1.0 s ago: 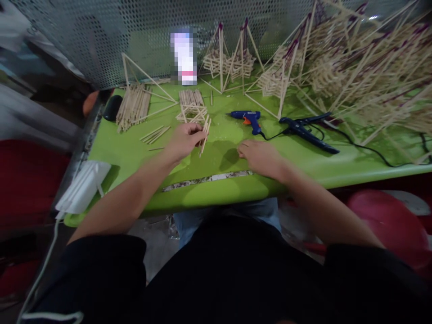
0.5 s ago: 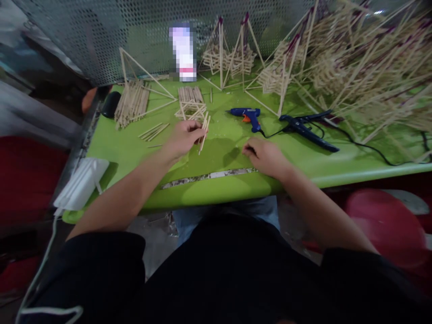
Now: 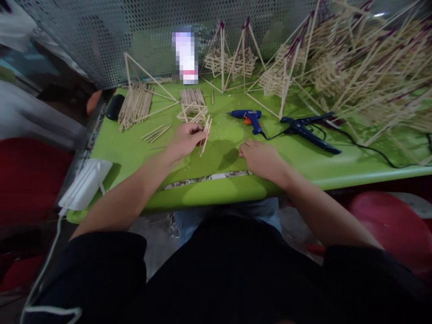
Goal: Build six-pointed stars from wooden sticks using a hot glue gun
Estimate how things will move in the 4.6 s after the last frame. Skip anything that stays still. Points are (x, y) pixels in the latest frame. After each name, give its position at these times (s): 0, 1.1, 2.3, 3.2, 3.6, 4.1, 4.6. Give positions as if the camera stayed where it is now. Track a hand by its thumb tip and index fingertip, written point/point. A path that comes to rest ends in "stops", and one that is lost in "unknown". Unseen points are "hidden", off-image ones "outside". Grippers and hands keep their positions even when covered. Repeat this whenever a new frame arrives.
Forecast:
short wooden stick: (207, 138) (205, 137) (206, 139) (216, 146) (221, 144) (232, 146) (235, 146)
short wooden stick: (206, 129) (205, 128) (206, 128) (215, 136) (211, 145) (212, 142) (211, 148)
short wooden stick: (205, 128) (204, 127) (205, 127) (215, 135) (210, 142) (211, 141) (210, 147)
left hand: (208, 135)/(207, 137) (207, 135)/(206, 138) (207, 137)/(207, 138) (217, 142)/(216, 141) (214, 145)/(212, 140) (210, 146)/(212, 146) (206, 148)/(209, 152)
right hand: (243, 153)/(240, 156) (246, 154)/(249, 159) (243, 191)/(243, 161) (279, 161)/(285, 164) (221, 164)/(222, 159) (238, 153)/(230, 150) (242, 147)/(245, 152)

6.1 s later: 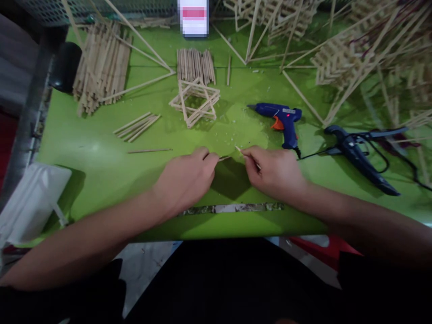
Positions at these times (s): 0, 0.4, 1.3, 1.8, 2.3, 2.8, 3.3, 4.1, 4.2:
short wooden stick: (242, 153) (241, 152) (241, 151) (243, 152) (239, 150) (235, 151) (233, 150) (250, 153) (251, 153)
right hand: (247, 157)/(243, 158) (247, 158)/(241, 159) (246, 157)/(240, 156) (250, 159)/(244, 157) (246, 154)/(241, 155) (243, 158)/(238, 159) (239, 155)/(235, 156) (256, 158)/(251, 159) (255, 158)/(249, 160)

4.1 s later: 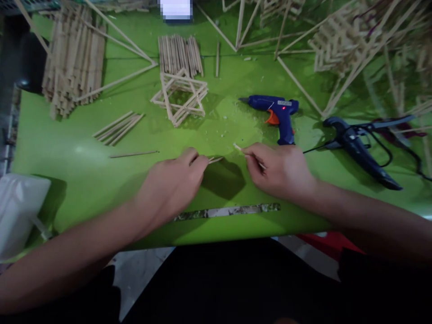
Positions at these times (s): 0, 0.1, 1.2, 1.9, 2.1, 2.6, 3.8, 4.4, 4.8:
short wooden stick: (244, 151) (244, 151) (243, 162) (244, 161) (243, 161) (245, 161) (246, 174) (255, 157) (252, 156)
right hand: (250, 157)/(245, 158) (249, 157)/(243, 158) (252, 168)/(249, 169) (254, 168)/(251, 170) (252, 167)/(249, 169) (254, 169)/(253, 173) (256, 178)/(251, 181) (266, 165)/(263, 168) (259, 160)/(258, 163)

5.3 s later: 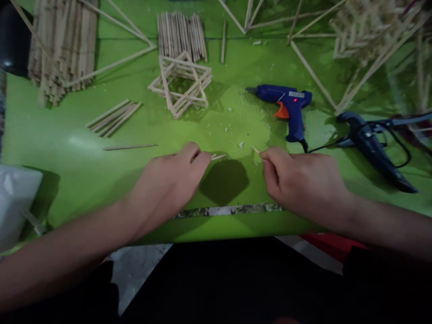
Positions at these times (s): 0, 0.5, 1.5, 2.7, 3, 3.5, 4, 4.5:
short wooden stick: (259, 153) (260, 141) (260, 143) (254, 144) (246, 158) (253, 140) (241, 132) (297, 106)
short wooden stick: (218, 157) (217, 158) (216, 157) (217, 158) (215, 168) (212, 174) (208, 181) (208, 181)
left hand: (193, 164)/(198, 165) (193, 163)/(199, 162) (192, 164)/(199, 162) (194, 165)/(199, 162) (212, 169)/(208, 162) (213, 170)/(216, 169) (217, 135)/(220, 138) (218, 125)/(218, 134)
right hand: (270, 164)/(268, 166) (270, 151)/(267, 151) (268, 151)/(263, 148) (255, 150)/(251, 148) (244, 160)/(241, 161) (245, 147)/(249, 145) (248, 138)/(246, 139) (297, 114)/(284, 114)

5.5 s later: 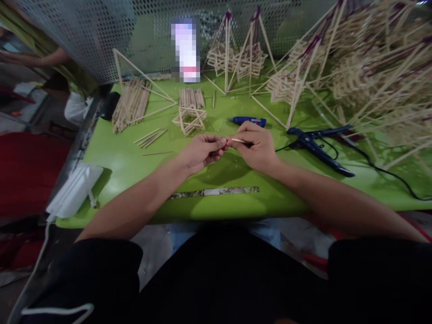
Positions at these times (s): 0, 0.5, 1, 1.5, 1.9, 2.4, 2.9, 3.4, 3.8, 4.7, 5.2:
short wooden stick: (240, 141) (228, 152) (234, 143) (240, 139) (266, 115) (254, 129) (246, 137) (241, 142) (242, 142) stops
short wooden stick: (203, 167) (203, 167) (203, 167) (203, 167) (203, 167) (203, 167) (203, 167) (206, 166) (208, 164) (217, 148) (217, 146)
short wooden stick: hidden (194, 168) (194, 168) (194, 168) (194, 168) (194, 168) (194, 168) (199, 166) (203, 164) (208, 161) (208, 160)
left hand: (230, 142)/(226, 145) (213, 130)/(211, 134) (223, 141)/(219, 147) (231, 150)/(225, 154) (267, 237)/(269, 242) (312, 248)/(311, 245) (300, 244)/(311, 240) (211, 177)/(212, 168) (198, 166)/(202, 165) (203, 161)/(204, 164) (207, 161)/(204, 164)
right hand: (227, 141)/(226, 146) (232, 152)/(229, 154) (229, 141)/(227, 144) (220, 151)/(235, 149) (247, 118)/(262, 130) (239, 133)/(255, 138) (238, 140)/(243, 142) (235, 146)/(234, 149) (216, 162)/(214, 165) (236, 128)/(238, 137) (236, 133)/(239, 139)

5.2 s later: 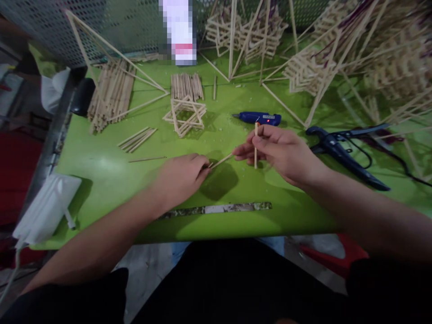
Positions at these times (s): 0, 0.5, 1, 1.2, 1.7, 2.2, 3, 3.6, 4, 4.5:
short wooden stick: (256, 146) (249, 154) (243, 161) (245, 163) (246, 166) (229, 169) (232, 173) (236, 168) (248, 157) (248, 156)
short wooden stick: (223, 160) (220, 161) (232, 153) (233, 155) (234, 157) (233, 157) (237, 159) (239, 162) (236, 155) (232, 150)
short wooden stick: (209, 167) (206, 167) (217, 157) (220, 157) (222, 157) (218, 167) (223, 158) (224, 156) (227, 157) (229, 160)
left hand: (208, 167)/(204, 170) (200, 171)/(202, 173) (213, 164)/(215, 163) (217, 161)/(219, 159) (221, 162)/(222, 163) (207, 172)/(216, 170) (211, 175)/(218, 175) (214, 173)/(221, 171) (214, 170)/(220, 168) (218, 174)/(222, 172)
right hand: (246, 137)/(250, 144) (233, 156)/(232, 158) (246, 157)/(245, 160) (246, 161)/(244, 164) (245, 164)/(243, 166) (243, 168)/(225, 166) (248, 169)/(246, 171) (255, 169)/(256, 171) (257, 164)/(255, 164) (256, 159)/(251, 156)

